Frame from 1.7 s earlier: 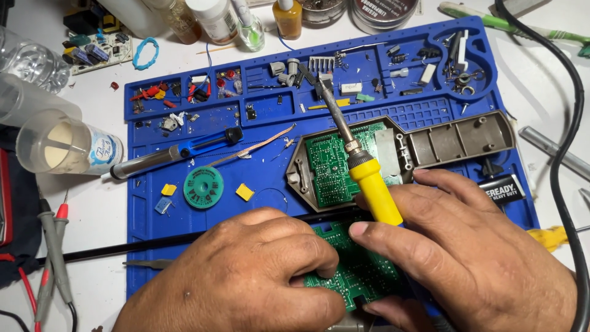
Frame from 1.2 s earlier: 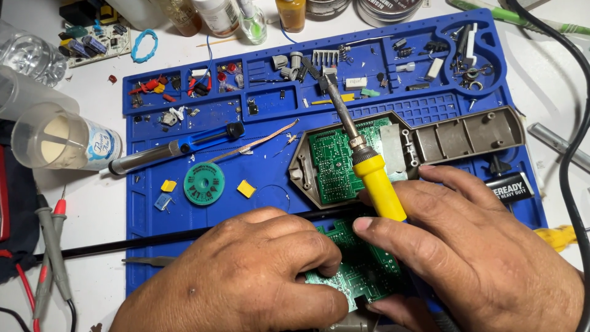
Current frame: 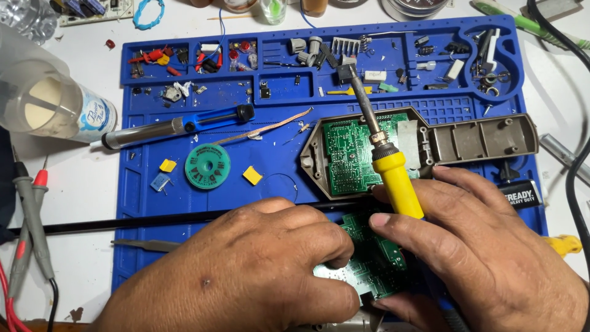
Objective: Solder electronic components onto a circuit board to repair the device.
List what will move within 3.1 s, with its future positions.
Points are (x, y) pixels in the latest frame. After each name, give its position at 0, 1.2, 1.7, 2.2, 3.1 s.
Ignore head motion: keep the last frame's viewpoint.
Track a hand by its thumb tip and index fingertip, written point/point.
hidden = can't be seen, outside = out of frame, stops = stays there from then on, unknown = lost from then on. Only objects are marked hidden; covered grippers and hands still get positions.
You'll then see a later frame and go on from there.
yellow and blue soldering iron: (396, 182) (467, 157) (475, 149) (475, 148) (479, 137)
left hand: (329, 310)/(327, 310) (299, 318)/(296, 316) (316, 302)/(314, 286) (316, 301)/(306, 287) (305, 315)/(316, 302)
right hand: (380, 296)/(379, 218) (432, 260)/(448, 202) (449, 249)/(461, 195) (450, 251)/(459, 193) (451, 244)/(460, 186)

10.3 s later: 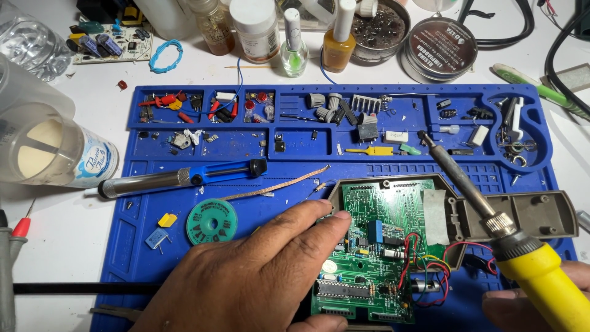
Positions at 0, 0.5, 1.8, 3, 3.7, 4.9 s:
yellow and blue soldering iron: hidden (527, 259) (437, 201) (442, 204) (443, 207) (446, 211)
green circuit board with blue component and wires: (363, 269) (360, 270) (352, 221) (358, 234) (359, 236) (368, 246)
left hand: (338, 331)/(341, 217) outside/(357, 224) (304, 239)/(338, 197) (316, 271)/(340, 216) (319, 276)/(344, 218) (327, 301)/(347, 245)

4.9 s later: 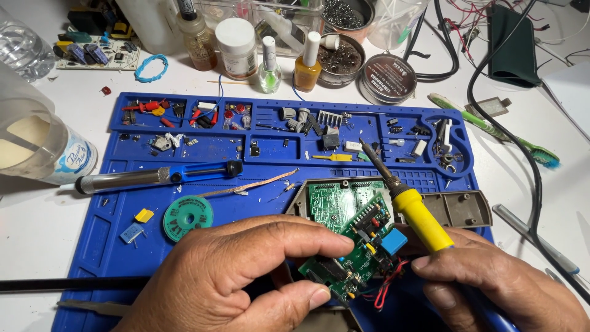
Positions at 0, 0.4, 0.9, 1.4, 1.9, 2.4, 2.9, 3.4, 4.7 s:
yellow and blue soldering iron: (420, 218) (423, 218) (424, 218) (434, 206) (445, 207) (561, 269) (450, 191) (414, 200) (405, 238)
green circuit board with blue component and wires: (357, 248) (362, 254) (380, 271) (350, 233) (347, 227) (347, 228) (353, 241) (351, 237) (353, 260)
left hand: (324, 296)/(343, 244) (328, 304)/(349, 256) (337, 328)/(372, 309) (319, 268)/(338, 221) (318, 262)/(334, 213) (312, 253)/(333, 215) (312, 262)/(343, 217) (330, 263)/(343, 199) (337, 271)/(336, 264)
right hand: (430, 278)/(420, 265) (436, 281)/(420, 265) (432, 289)/(415, 272) (436, 279)/(434, 248) (458, 279)/(438, 252) (475, 277)/(461, 239) (423, 267)/(441, 231) (408, 261)/(435, 239) (425, 304)/(398, 274)

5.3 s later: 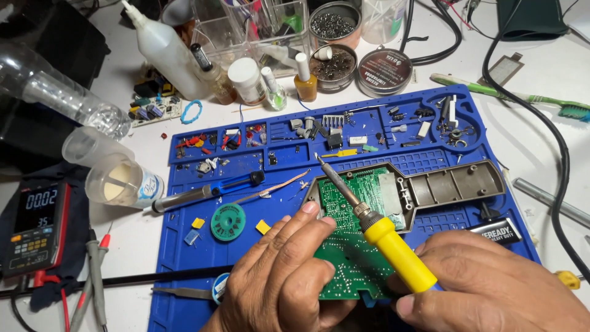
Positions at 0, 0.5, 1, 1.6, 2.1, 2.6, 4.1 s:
yellow and blue soldering iron: (399, 255) (404, 253) (404, 244) (406, 240) (406, 240) (407, 239) (438, 214)
left hand: (358, 299)/(322, 273) (364, 307)/(328, 284) (331, 278)/(331, 288) (319, 275)/(331, 284) (318, 276)/(330, 286) (321, 277)/(331, 280) (325, 315)/(323, 274)
right hand: (422, 323)/(401, 303) (426, 326)/(409, 298) (427, 322)/(409, 288) (426, 318)/(411, 284) (428, 323)/(414, 282) (425, 318)/(413, 282) (429, 295)/(436, 262)

